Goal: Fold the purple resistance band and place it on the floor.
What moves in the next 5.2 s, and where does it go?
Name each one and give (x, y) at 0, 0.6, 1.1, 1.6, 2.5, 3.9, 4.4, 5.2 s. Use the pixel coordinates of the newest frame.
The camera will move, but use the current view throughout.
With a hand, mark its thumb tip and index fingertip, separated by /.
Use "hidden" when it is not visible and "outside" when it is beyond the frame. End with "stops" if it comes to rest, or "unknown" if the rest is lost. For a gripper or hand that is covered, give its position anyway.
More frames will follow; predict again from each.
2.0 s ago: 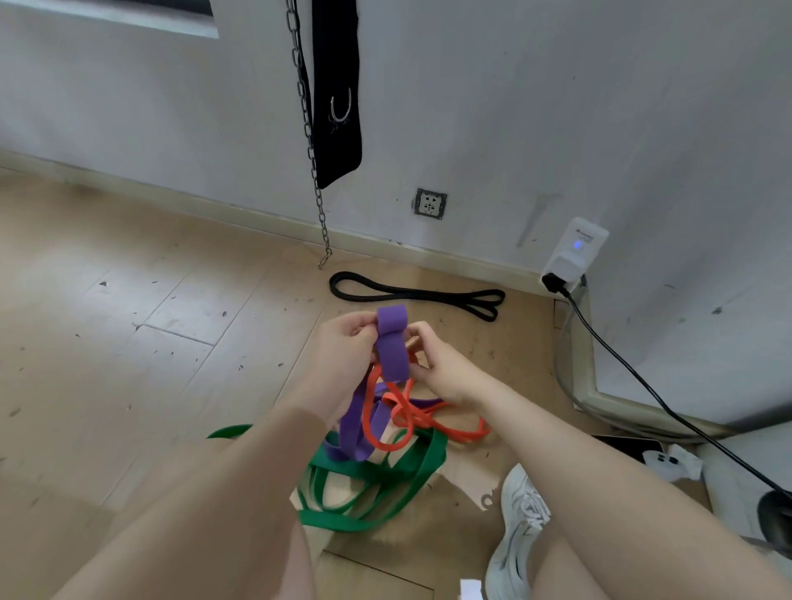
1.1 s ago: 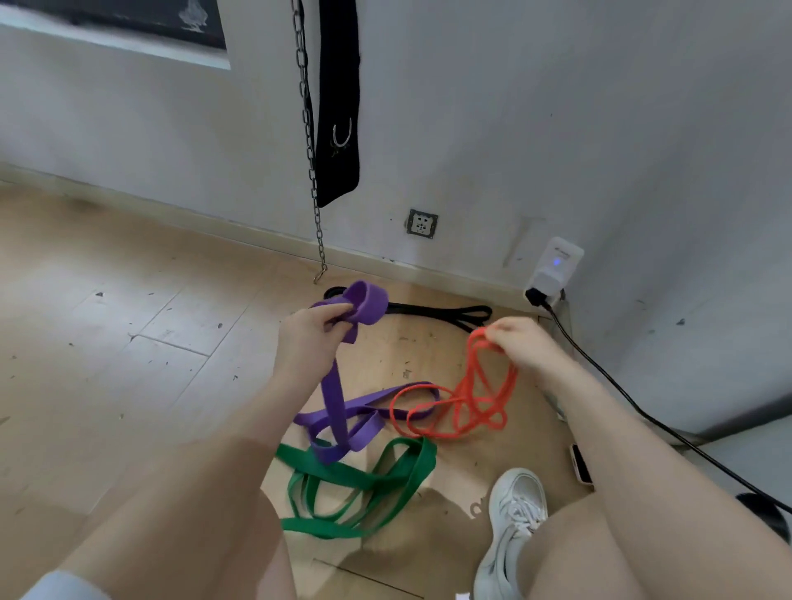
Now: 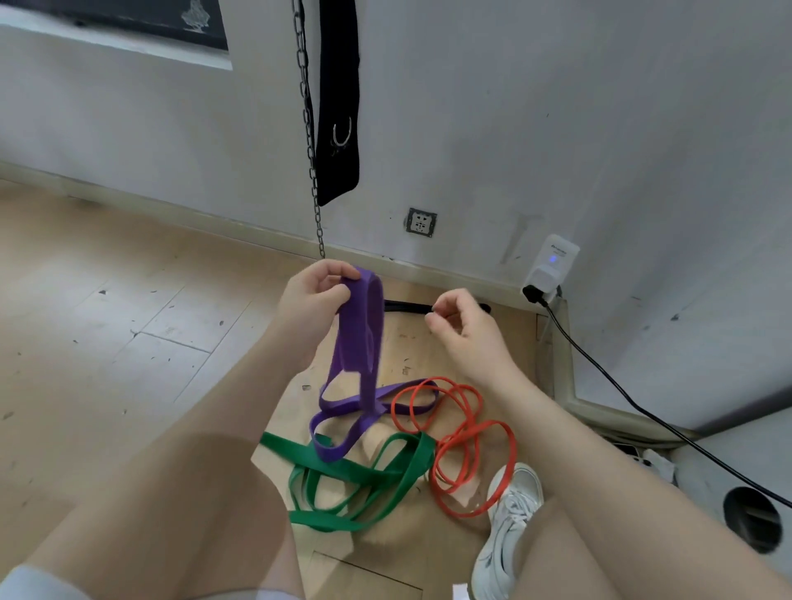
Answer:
purple resistance band: (361, 359) (405, 329) (424, 329) (425, 330) (408, 315) (379, 340) (392, 358) (404, 345)
left hand: (344, 296)/(360, 279) (311, 253)/(328, 237) (424, 193)/(425, 151) (415, 221)/(437, 178) (420, 222)/(418, 170) (411, 225)/(404, 184) (417, 253)/(425, 228) (410, 268)/(428, 237)
right hand: (424, 314)/(429, 311) (421, 302)/(413, 283) (426, 286)/(427, 245) (400, 316)/(414, 275) (393, 199)/(386, 160) (400, 211)/(404, 177) (427, 322)/(435, 287) (426, 255)/(461, 230)

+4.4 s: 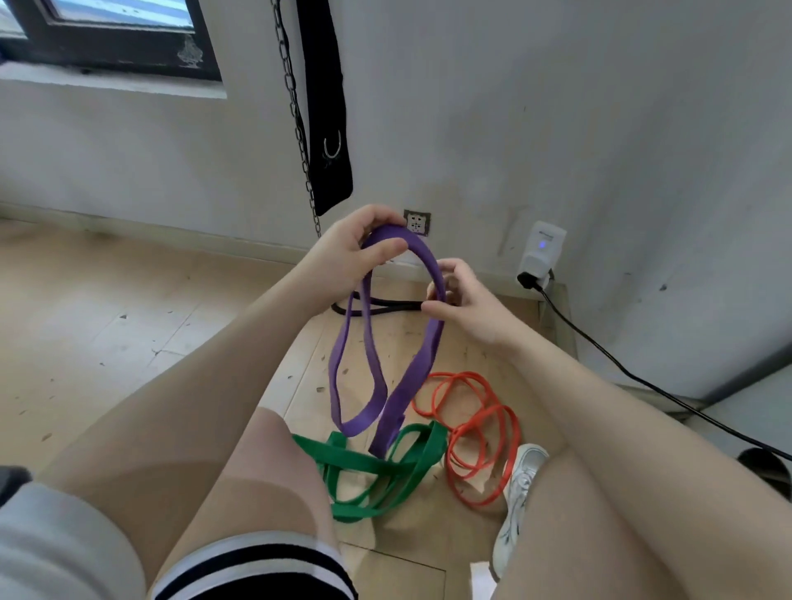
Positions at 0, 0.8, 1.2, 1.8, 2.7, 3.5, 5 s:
purple resistance band: (390, 340) (399, 326) (394, 313) (388, 322) (401, 287) (387, 318) (398, 339)
left hand: (403, 242)/(408, 220) (398, 256)/(412, 228) (398, 244)/(408, 214) (402, 247)/(392, 223) (373, 217)/(369, 207) (356, 306)/(350, 313) (392, 364)/(402, 353)
right hand: (420, 306)/(425, 274) (411, 244)/(440, 218) (408, 226)/(431, 204) (405, 241)/(393, 206) (397, 306)/(402, 293) (397, 316)/(395, 312) (485, 339)/(497, 344)

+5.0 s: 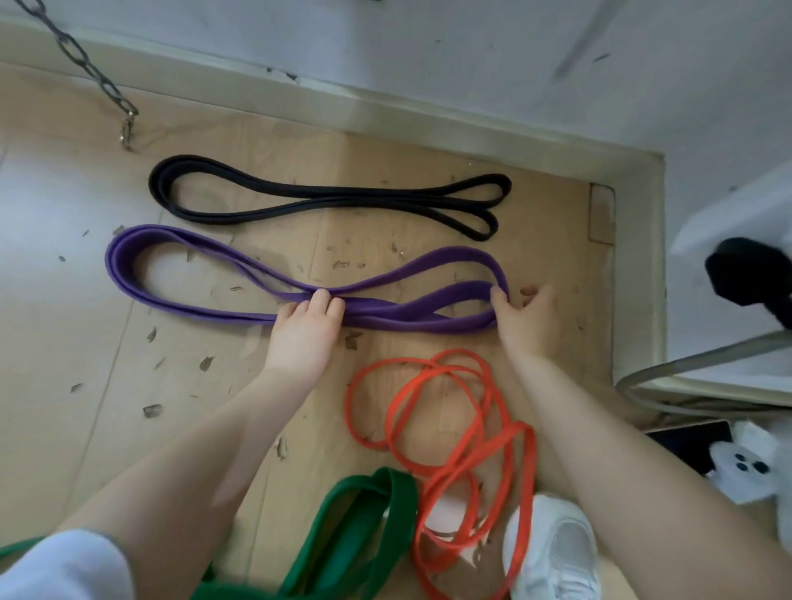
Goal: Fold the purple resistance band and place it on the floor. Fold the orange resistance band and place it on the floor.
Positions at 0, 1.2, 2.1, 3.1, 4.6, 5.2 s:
purple resistance band: (316, 287) (322, 290) (326, 289) (325, 242) hidden hidden
left hand: (307, 343)/(327, 316) (316, 336)/(334, 314) (231, 281)/(247, 239) (236, 246)/(231, 204) unknown
right hand: (496, 288)/(516, 293) (489, 327)/(494, 291) (390, 293)/(387, 274) (397, 282)/(387, 230) unknown

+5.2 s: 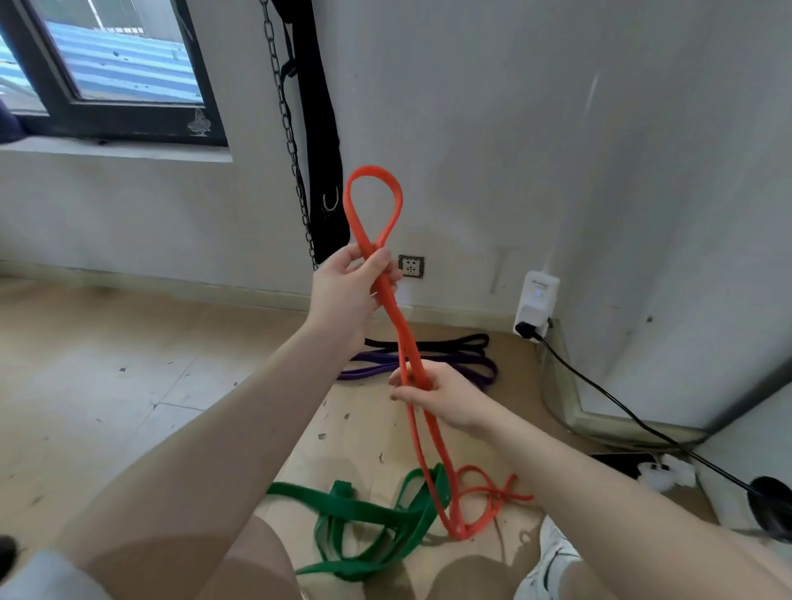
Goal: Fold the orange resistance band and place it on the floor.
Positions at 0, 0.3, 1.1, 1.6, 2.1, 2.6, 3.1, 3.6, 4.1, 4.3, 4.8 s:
orange resistance band: (418, 377) (409, 368) (402, 375) (448, 388) (436, 391) (439, 394) (439, 338) (462, 419) (436, 404) (427, 393) (437, 376)
left hand: (385, 253)/(387, 247) (369, 252)/(373, 245) (368, 263)/(371, 253) (370, 335)/(378, 358) (442, 364)/(446, 347) (421, 270)/(431, 269) (387, 256)/(388, 258) (467, 303)/(470, 302) (445, 330)/(456, 330) (440, 298)/(444, 297) (393, 336)/(409, 349)
right hand: (388, 392)/(387, 385) (399, 350)/(386, 333) (390, 392)/(385, 379) (437, 336)/(447, 339) (437, 290)/(443, 295) (433, 348)/(429, 340) (436, 275)/(434, 264) (468, 325)/(464, 312) (462, 346)/(450, 344) (464, 367)/(462, 366) (477, 320)/(467, 330)

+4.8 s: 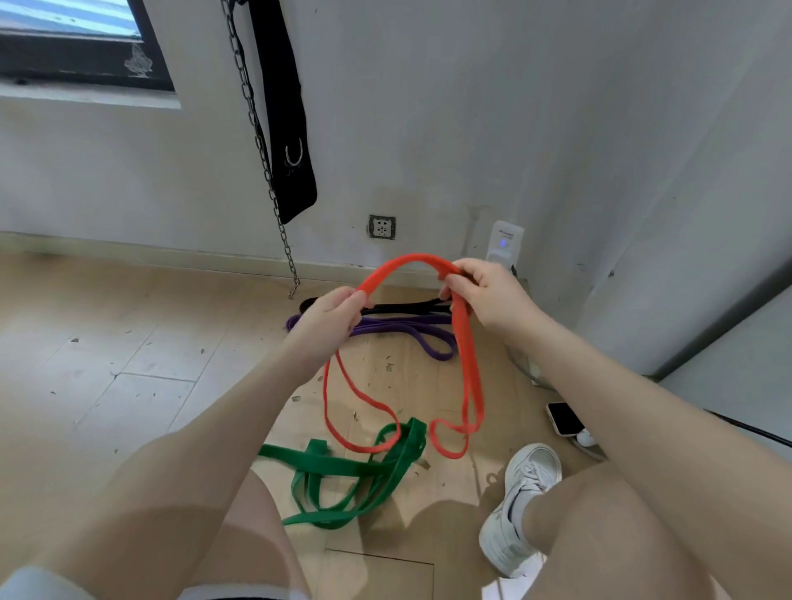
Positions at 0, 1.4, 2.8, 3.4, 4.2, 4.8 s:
orange resistance band: (408, 328) (408, 323) (420, 349) (407, 323) (402, 341) (416, 355)
left hand: (363, 290)/(379, 303) (378, 188)/(399, 187) (434, 214)/(439, 194) (422, 191)/(431, 176) (403, 214)/(422, 197) (429, 265)/(440, 239)
right hand: (449, 272)/(438, 283) (424, 295)/(407, 264) (437, 218)/(444, 209) (432, 186)/(439, 178) (412, 210)/(432, 209) (414, 245)/(414, 227)

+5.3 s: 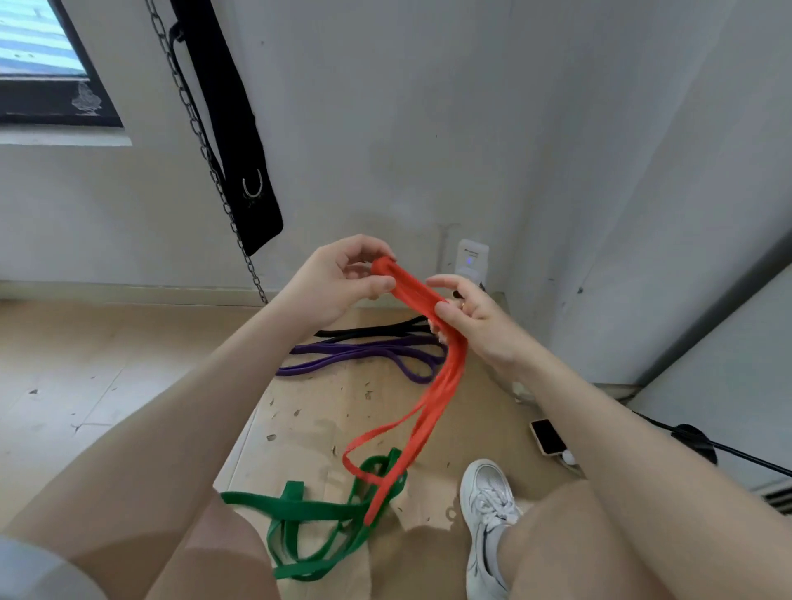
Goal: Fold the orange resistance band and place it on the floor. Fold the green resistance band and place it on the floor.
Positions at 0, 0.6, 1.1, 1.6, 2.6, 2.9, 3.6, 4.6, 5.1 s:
orange resistance band: (439, 377) (346, 367) (340, 375) (342, 383) (385, 405) stops
green resistance band: (332, 517) (332, 517) (332, 517) (332, 517) (330, 514) (294, 416) (255, 467) (316, 459) (366, 443)
left hand: (392, 282)/(398, 260) (300, 377)/(297, 363) (260, 392)/(260, 387) (297, 408)/(293, 376) (309, 398)/(315, 393) (308, 340)/(316, 334) (349, 281)/(343, 256) (331, 329)/(338, 337) (320, 392)/(318, 360)
right hand: (430, 306)/(418, 287) (328, 368)/(328, 364) (318, 393)/(327, 373) (364, 420)/(371, 380) (387, 450)/(389, 444) (336, 349)/(328, 354) (331, 122)/(331, 84) (432, 270)/(422, 276) (463, 329)/(458, 349)

